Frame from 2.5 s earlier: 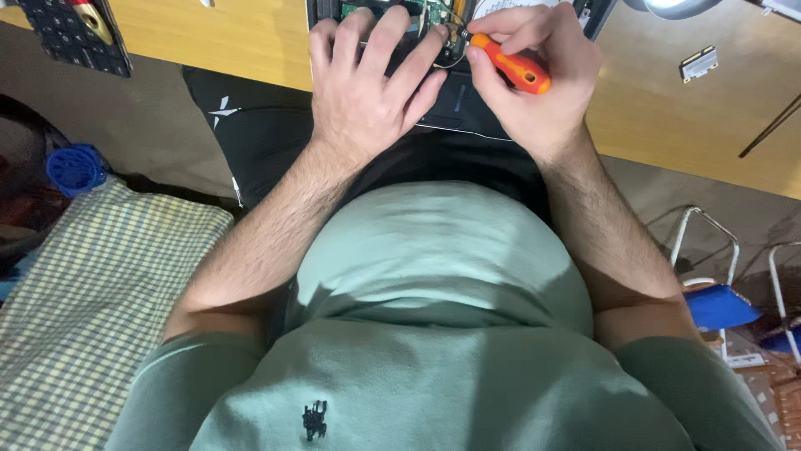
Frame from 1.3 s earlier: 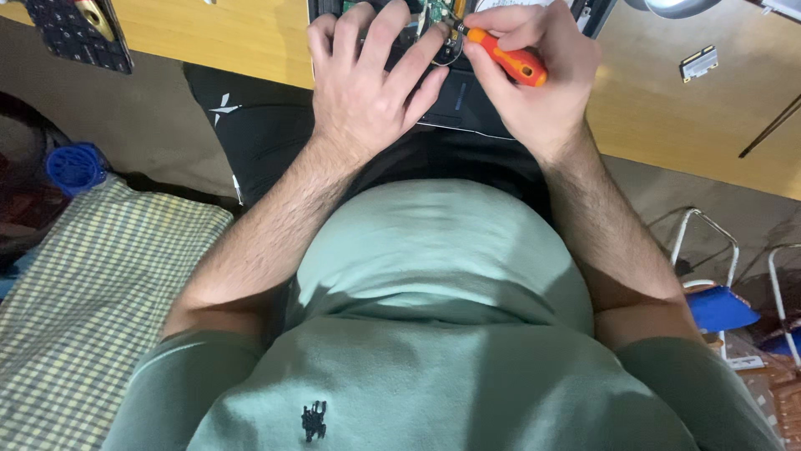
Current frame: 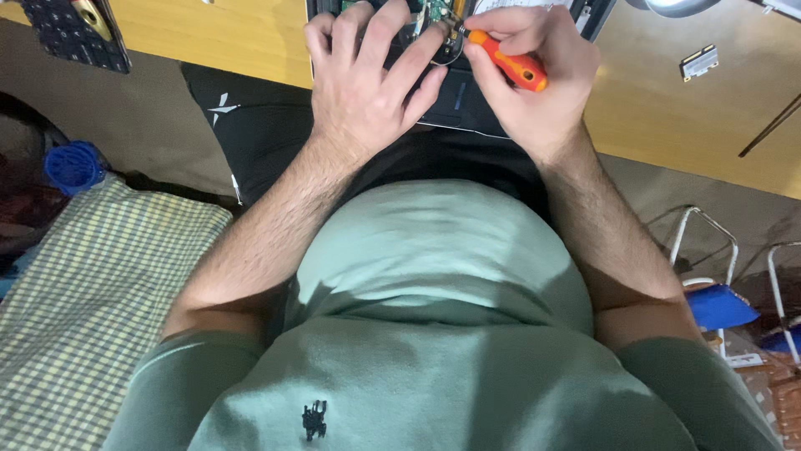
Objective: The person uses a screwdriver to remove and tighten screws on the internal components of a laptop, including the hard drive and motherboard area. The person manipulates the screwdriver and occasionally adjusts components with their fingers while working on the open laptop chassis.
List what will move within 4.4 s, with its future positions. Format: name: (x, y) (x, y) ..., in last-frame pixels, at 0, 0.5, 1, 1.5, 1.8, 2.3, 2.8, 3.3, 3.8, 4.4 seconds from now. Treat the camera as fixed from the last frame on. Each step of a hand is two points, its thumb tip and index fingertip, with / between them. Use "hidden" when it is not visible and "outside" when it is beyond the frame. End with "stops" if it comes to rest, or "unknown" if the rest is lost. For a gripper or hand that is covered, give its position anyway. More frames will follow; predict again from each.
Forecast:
orange-handled screwdriver: (499, 54) (500, 50) (606, 67) (622, 78) stops
small silver metal bracket: (700, 63) (700, 63) (700, 63) (700, 63) (726, 72) (497, 62) (444, 24) (440, 22) stops
left hand: (443, 59)/(435, 27) (442, 65)/(440, 30) (438, 66)/(429, 35) (443, 61)/(441, 40) (435, 57)/(432, 24) (426, 47)/(402, 7) (372, 19)/(388, 2) (365, 30)/(397, 22) (385, 36)/(414, 21) (423, 38)/(430, 25)
right hand: (470, 39)/(508, 59) (473, 34)/(507, 44) (595, 62)/(617, 78) (665, 66)/(666, 72) (708, 65)/(729, 57) (499, 74)/(499, 45) (448, 30)/(448, 22) (439, 24)/(441, 15) (459, 47)/(487, 30) (466, 43)/(463, 13)

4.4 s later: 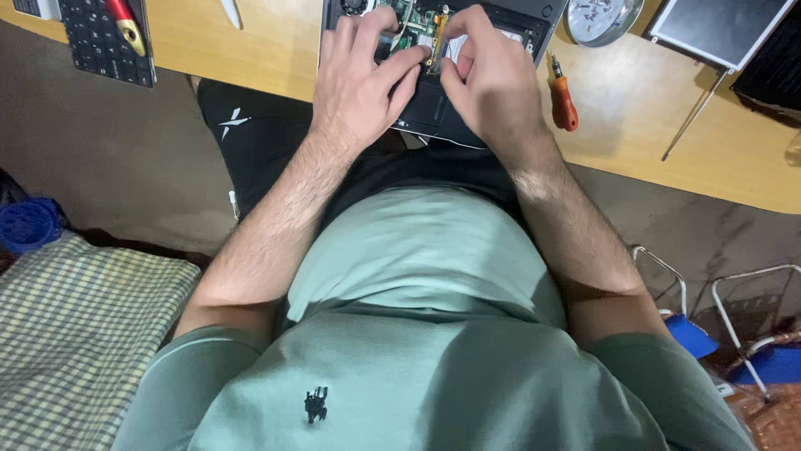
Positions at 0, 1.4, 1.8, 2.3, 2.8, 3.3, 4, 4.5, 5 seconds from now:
orange-handled screwdriver: (562, 94) hidden (566, 94) (668, 67) (657, 47) (661, 48) (515, 38) (498, 48) (493, 48)
left hand: (416, 59)/(422, 48) (411, 72)/(428, 55) (418, 78)/(434, 53) (411, 88)/(426, 54) (418, 87)/(430, 54) (420, 85)/(430, 53) (419, 80)/(432, 53) stops
right hand: (448, 65)/(446, 40) (537, 80)/(538, 78) (561, 106)/(577, 102) (708, 78)/(675, 57) (637, 39)/(661, 48) (644, 39)/(664, 50) (492, 36)/(533, 23) (478, 50)/(517, 33) (474, 52)/(509, 35)

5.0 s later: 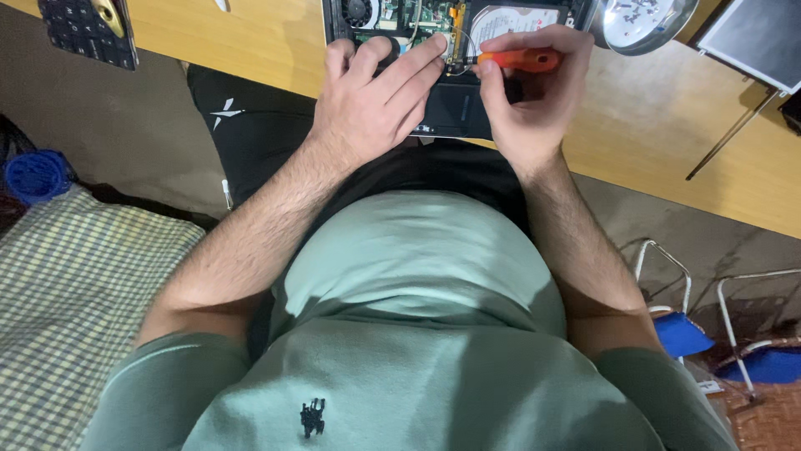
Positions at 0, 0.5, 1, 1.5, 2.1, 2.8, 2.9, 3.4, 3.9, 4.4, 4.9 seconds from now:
orange-handled screwdriver: (507, 60) (506, 61) (506, 62) (505, 63) (506, 64) (467, 82) (469, 73) stops
right hand: (486, 58)/(527, 43) (483, 61)/(525, 47) (483, 63)/(525, 51) (482, 61)/(521, 50) (483, 62)/(522, 49) (461, 80)/(468, 75) (467, 77)/(472, 66) (463, 63)/(502, 69) (465, 59)/(484, 75) (473, 64)/(462, 41) (486, 66)/(477, 71)

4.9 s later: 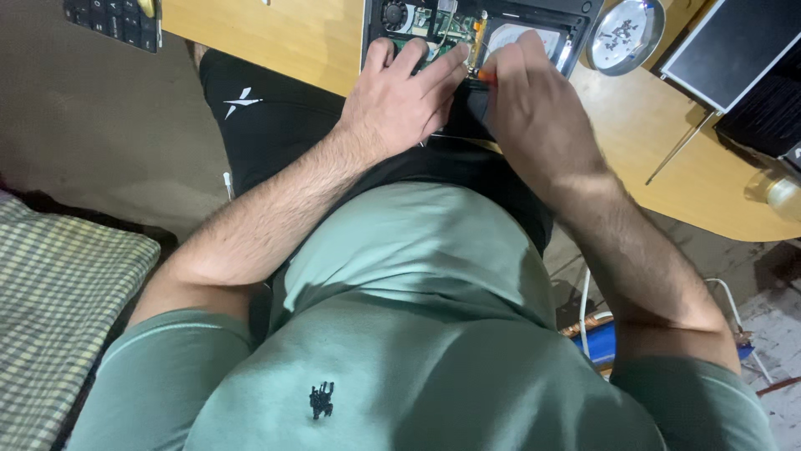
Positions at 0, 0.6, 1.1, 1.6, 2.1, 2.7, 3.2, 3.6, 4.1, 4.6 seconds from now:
orange-handled screwdriver: (487, 76) (490, 82) (489, 79) (488, 81) (486, 75) (488, 81) (529, 92) (590, 114) stops
left hand: (452, 89)/(463, 62) (449, 97)/(462, 62) (448, 93)/(462, 62) (449, 91)/(463, 62) (450, 93)/(462, 64) (452, 92)/(462, 62) (450, 94)/(462, 62) (448, 88)/(445, 60) (471, 67)/(471, 66) (478, 50)/(475, 49)
right hand: (504, 75)/(497, 79) (486, 80)/(518, 81) (483, 76)/(528, 96) (485, 88)/(520, 51) (485, 70)/(510, 80) (485, 80)/(505, 89) (521, 99)/(528, 85) (590, 118)/(596, 112) (523, 96)/(531, 79) (482, 54)/(485, 63)

